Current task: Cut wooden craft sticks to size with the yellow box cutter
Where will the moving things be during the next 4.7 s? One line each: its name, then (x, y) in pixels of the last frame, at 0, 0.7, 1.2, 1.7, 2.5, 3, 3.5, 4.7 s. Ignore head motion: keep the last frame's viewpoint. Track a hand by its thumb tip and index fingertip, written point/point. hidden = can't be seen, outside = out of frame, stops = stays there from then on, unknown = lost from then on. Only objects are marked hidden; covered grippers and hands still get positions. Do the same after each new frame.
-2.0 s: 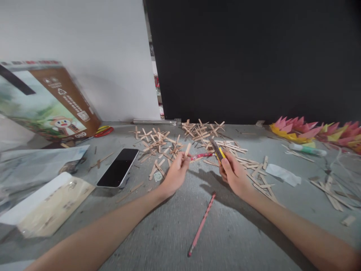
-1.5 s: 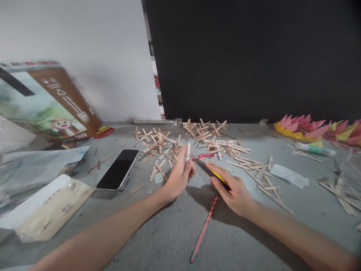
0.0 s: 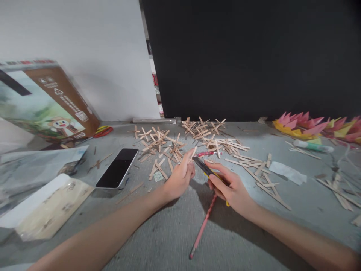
yellow and black box cutter: (212, 177) (215, 183) (217, 182) (216, 164) (208, 168) (209, 170) (210, 167) (209, 170)
left hand: (194, 161)/(195, 151) (194, 161)/(195, 150) (194, 160)/(194, 150) (192, 156)/(192, 157) (192, 157)/(193, 161) (191, 159)/(194, 164) (192, 157)/(194, 163) (192, 159)/(195, 161)
right hand: (211, 175)/(204, 165) (211, 173)/(203, 164) (212, 173)/(204, 165) (217, 165)/(210, 155) (212, 174)/(202, 163) stops

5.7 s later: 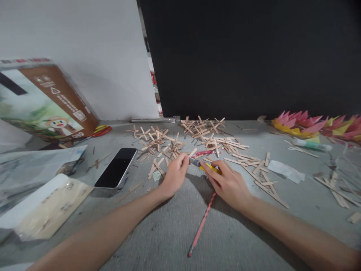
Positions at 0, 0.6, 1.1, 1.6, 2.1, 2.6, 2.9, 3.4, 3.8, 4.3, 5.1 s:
yellow and black box cutter: (208, 168) (212, 163) (207, 169) (207, 168) (217, 170) (215, 179) (212, 177) (214, 175) (209, 198) (210, 193) (213, 178)
wooden craft stick: (192, 154) (192, 157) (191, 154) (192, 153) (196, 162) (202, 177) (203, 177) (205, 177) (203, 179) (204, 180) hidden
left hand: (189, 156)/(187, 167) (190, 159)/(189, 168) (189, 157)/(187, 167) (190, 157)/(189, 167) (198, 166)/(197, 175) (202, 182)/(206, 184) (201, 180)/(208, 183) (204, 179)/(201, 189) (206, 173)/(204, 179) (207, 175)/(202, 180) (203, 182)/(199, 180)
right hand: (210, 175)/(201, 163) (213, 171)/(205, 158) (210, 177)/(201, 165) (211, 174)/(202, 162) (211, 175)/(208, 163) (215, 177)/(207, 176) (215, 176)/(207, 174) (215, 177)/(209, 174) (209, 193)/(205, 195) (211, 191)/(207, 191) (221, 180)/(212, 176)

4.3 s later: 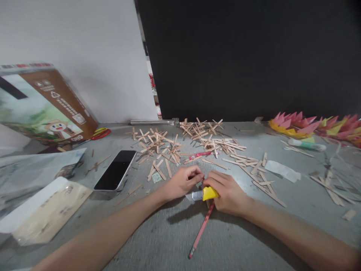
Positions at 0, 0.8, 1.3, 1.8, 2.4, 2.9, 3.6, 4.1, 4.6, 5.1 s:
yellow and black box cutter: (209, 193) (212, 178) (214, 181) (210, 169) (213, 169) (208, 172) stops
wooden craft stick: (203, 181) hidden hidden (193, 152) (195, 156) (204, 168) (203, 168) (203, 168) (203, 169) (206, 172)
left hand: (206, 176)/(201, 181) (202, 183)/(198, 181) (206, 189)/(205, 190) (196, 167)/(192, 175) (196, 170)/(191, 176) (200, 182)/(198, 187) (204, 184)/(201, 188) (204, 180)/(203, 183) (203, 178)/(201, 185) (203, 170)/(198, 186)
right hand: (210, 191)/(206, 192) (220, 180)/(210, 177) (219, 181)/(211, 178) (208, 169)/(211, 157) (207, 169)/(208, 161) (207, 173)/(208, 177) (208, 174)/(208, 178) (208, 175)/(207, 178) (209, 175)/(207, 177) (210, 177)/(207, 178)

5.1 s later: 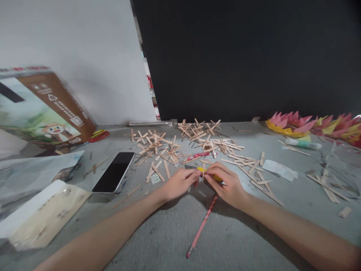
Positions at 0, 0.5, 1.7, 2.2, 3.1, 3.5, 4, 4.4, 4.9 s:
yellow and black box cutter: (207, 173) (205, 173) (207, 173) (205, 173) (208, 173) (205, 172) (207, 163) (208, 168) (207, 171)
wooden craft stick: (204, 172) (204, 175) (208, 176) (204, 191) (202, 175) (196, 161) (182, 150) (186, 154) (186, 155)
left hand: (201, 171)/(197, 186) (203, 177)/(197, 190) (205, 179)/(200, 185) (203, 176)/(197, 180) (195, 165)/(191, 167) (192, 161)/(192, 160) (185, 156)/(182, 158) (189, 160)/(185, 158) (191, 161)/(185, 161)
right hand: (208, 177)/(205, 178) (208, 178)/(205, 182) (208, 179)/(206, 181) (205, 187)/(202, 189) (212, 170)/(212, 174) (203, 175)/(201, 170) (213, 168)/(207, 161) (208, 173)/(200, 161) (207, 176)/(198, 162)

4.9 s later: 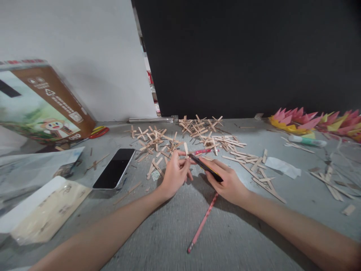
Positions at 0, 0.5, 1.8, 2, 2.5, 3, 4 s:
yellow and black box cutter: (208, 168) (207, 171) (204, 174) (205, 175) (209, 174) (209, 172) (211, 170)
left hand: (192, 158)/(186, 158) (193, 161)/(189, 156) (194, 163)/(194, 159) (195, 163)/(193, 158) (193, 161)/(188, 156) (196, 162)/(189, 158) (191, 155)/(191, 160)
right hand: (209, 173)/(199, 159) (210, 177)/(200, 160) (209, 182)/(200, 164) (209, 183)/(199, 164) (210, 180)/(202, 162) (209, 177)/(202, 161) (211, 175)/(205, 160)

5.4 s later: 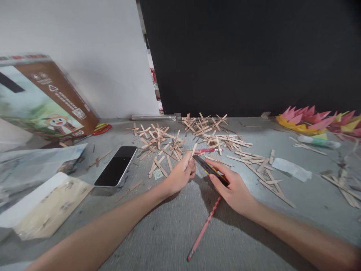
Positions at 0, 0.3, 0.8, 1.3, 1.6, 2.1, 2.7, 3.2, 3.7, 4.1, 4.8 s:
yellow and black box cutter: (214, 172) (214, 176) (218, 177) (222, 175) (225, 169) (216, 171) (214, 171) (209, 170) stops
wooden craft stick: (193, 151) (193, 151) (193, 150) (192, 149) (194, 152) (204, 162) (205, 174) stops
left hand: (198, 158)/(202, 156) (197, 157)/(202, 157) (196, 156)/(201, 157) (197, 156)/(200, 158) (200, 160)/(200, 161) (204, 167)/(200, 173) (206, 173)/(205, 180) (207, 173)/(202, 181) (206, 174)/(199, 183) (207, 174)/(199, 183) (206, 172)/(203, 181)
right hand: (212, 175)/(205, 162) (212, 172)/(205, 160) (214, 170)/(205, 161) (216, 170)/(207, 161) (221, 161)/(215, 157) (217, 166)/(211, 161) (214, 176)/(205, 175) (210, 178)/(204, 177) stops

